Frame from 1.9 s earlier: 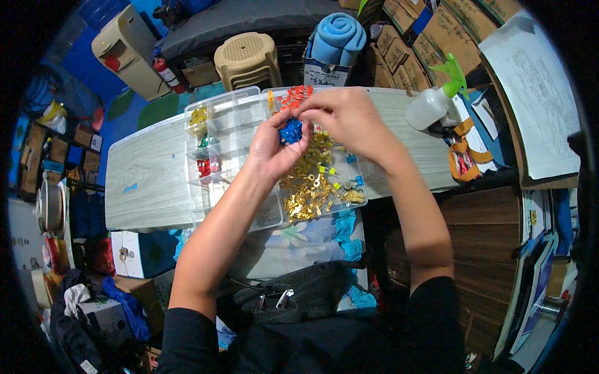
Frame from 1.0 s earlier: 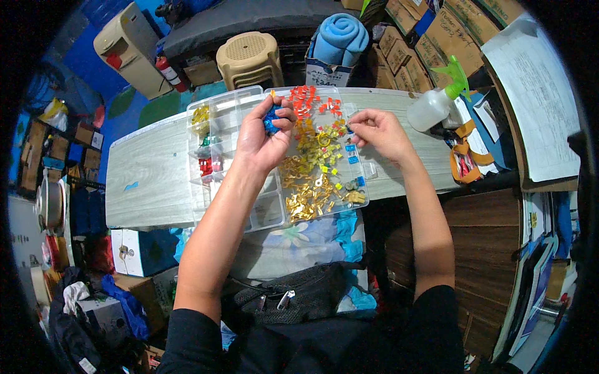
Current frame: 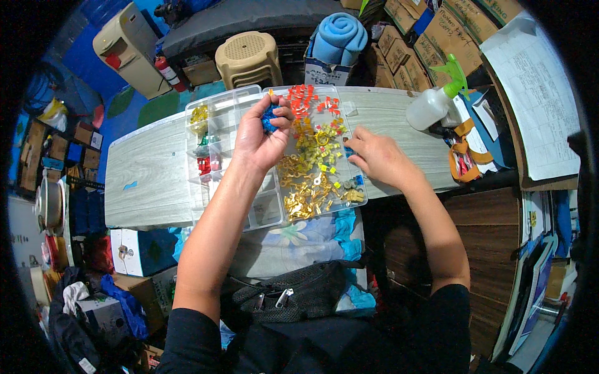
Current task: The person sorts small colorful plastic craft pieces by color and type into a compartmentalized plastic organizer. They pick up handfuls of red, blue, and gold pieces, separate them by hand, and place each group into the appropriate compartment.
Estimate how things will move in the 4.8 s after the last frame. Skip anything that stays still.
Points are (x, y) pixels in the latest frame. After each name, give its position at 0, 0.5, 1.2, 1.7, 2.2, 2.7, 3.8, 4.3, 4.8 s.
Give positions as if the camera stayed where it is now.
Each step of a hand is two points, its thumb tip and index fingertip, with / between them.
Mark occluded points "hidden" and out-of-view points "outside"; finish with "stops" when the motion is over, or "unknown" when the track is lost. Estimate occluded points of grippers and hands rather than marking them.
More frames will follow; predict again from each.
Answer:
bunch of small blue plastic pieces: (269, 119) (267, 118) (265, 117) (262, 116) (260, 115) (223, 106) (177, 193) stops
small blue plastic piece: (349, 151) (347, 146) (350, 149) (369, 140) hidden hidden hidden hidden hidden
small blue plastic piece: (359, 180) (359, 180) (359, 180) (359, 180) (357, 177) (361, 159) hidden hidden hidden
right hand: (355, 161)/(352, 146) (350, 152)/(350, 144) (353, 156)/(354, 144) (369, 126)/(360, 130) (362, 182)/(359, 170) (369, 164)/(369, 160) (202, 170)/(205, 166) (211, 185)/(215, 179) (203, 179)/(211, 173)

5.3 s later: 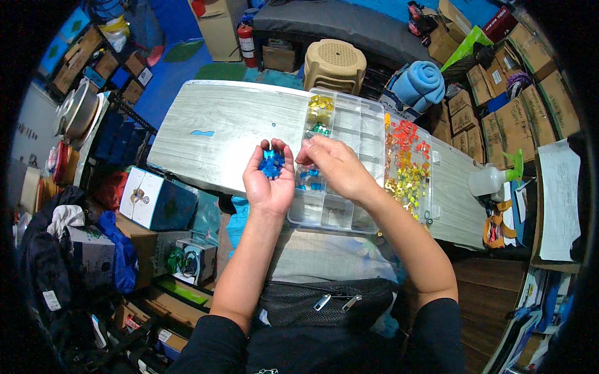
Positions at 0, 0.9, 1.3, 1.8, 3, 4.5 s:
left hand: (256, 147)/(262, 144) (261, 148)/(268, 138) (253, 149)/(259, 141) (254, 149)/(261, 136) (254, 148)/(260, 132) (261, 147)/(275, 126)
right hand: (302, 144)/(301, 159) (289, 159)/(294, 152) (319, 164)/(316, 160) (312, 165)/(311, 156) (317, 153)/(312, 148) (283, 182)/(283, 163)

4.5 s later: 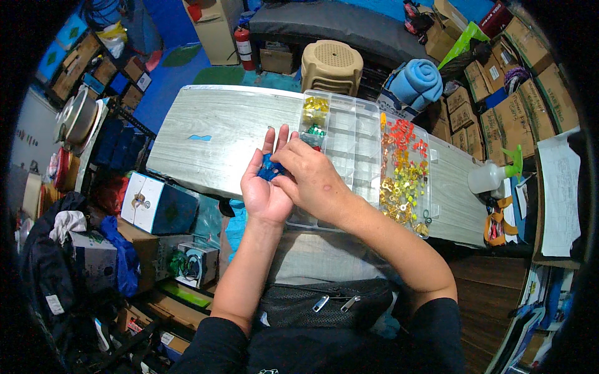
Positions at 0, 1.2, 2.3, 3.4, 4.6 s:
left hand: (257, 150)/(271, 129) (255, 149)/(269, 130) (263, 149)/(286, 125) (249, 149)/(271, 123) (246, 151)/(256, 129)
right hand: (279, 185)/(279, 166) (293, 177)/(299, 166) (280, 159)/(283, 155) (274, 176)/(275, 156) (302, 163)/(306, 157)

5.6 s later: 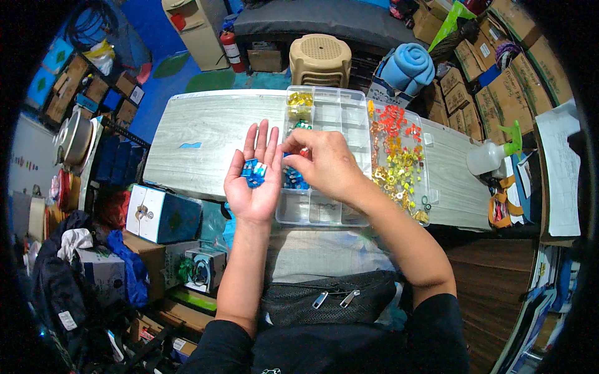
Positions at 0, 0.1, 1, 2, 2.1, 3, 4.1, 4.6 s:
left hand: (236, 151)/(253, 124) (231, 152)/(245, 126) (238, 152)/(254, 125) (238, 152)/(248, 126) (233, 153)/(243, 127) (235, 151)/(252, 123) (231, 149)/(262, 122) (214, 153)/(231, 130)
right hand: (290, 161)/(289, 156) (295, 164)/(294, 159) (282, 167)/(290, 160) (284, 163)/(290, 159) (293, 157)/(301, 157) (296, 154)/(295, 147) (257, 174)/(259, 157) (291, 172)/(293, 170)

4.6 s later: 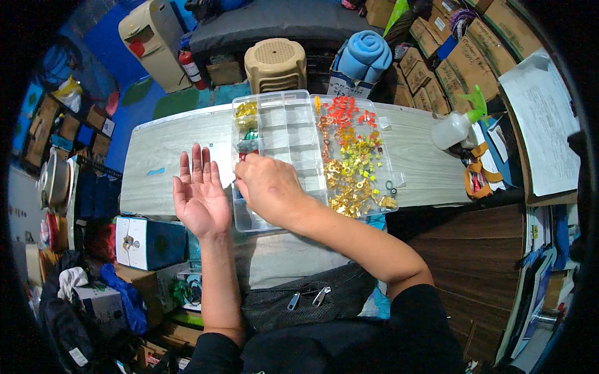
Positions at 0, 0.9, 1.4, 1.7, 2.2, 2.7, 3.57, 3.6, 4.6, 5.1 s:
bunch of small red plastic pieces: (343, 109) (343, 109) (343, 109) (343, 109) (341, 113) (342, 112) (353, 99) (351, 100) (297, 99) (295, 101)
left hand: (173, 177)/(185, 152) (311, 100)/(322, 93) (303, 115)/(314, 105) (311, 114)/(322, 100) (280, 83)/(304, 85) (285, 84)/(316, 88) (303, 93)/(337, 102) (305, 94)/(339, 104) (281, 87)/(298, 77) (277, 88)/(295, 78)
right hand: (244, 183)/(247, 179) (367, 100)/(358, 90) (347, 114)/(334, 104) (357, 110)/(347, 99) (341, 128)/(339, 108) (343, 119)/(341, 111) (352, 112)/(345, 101) (350, 113)/(343, 101) (351, 110)/(340, 96) (338, 124)/(330, 110)

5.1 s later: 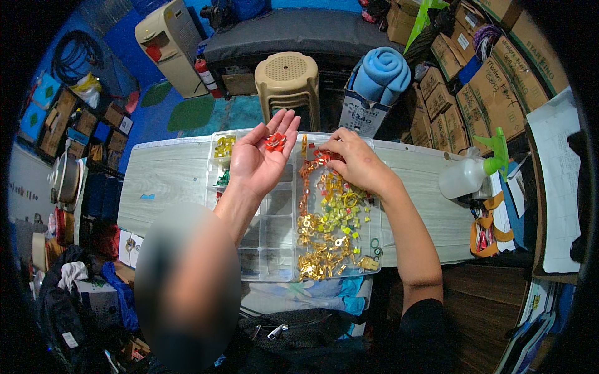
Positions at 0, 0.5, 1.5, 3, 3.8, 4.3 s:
bunch of small red plastic pieces: (275, 142) (279, 144) (297, 158) (264, 135) (281, 145) (293, 152)
left hand: (261, 123)/(282, 111) (264, 127)/(289, 115) (284, 138)/(309, 132) (250, 122)/(266, 109) (266, 129)/(284, 118) (280, 136)/(301, 127)
right hand: (329, 164)/(322, 148) (335, 158)/(329, 148) (332, 137)/(329, 131) (335, 163)/(336, 145) (335, 165)/(333, 153) (339, 164)/(335, 154)

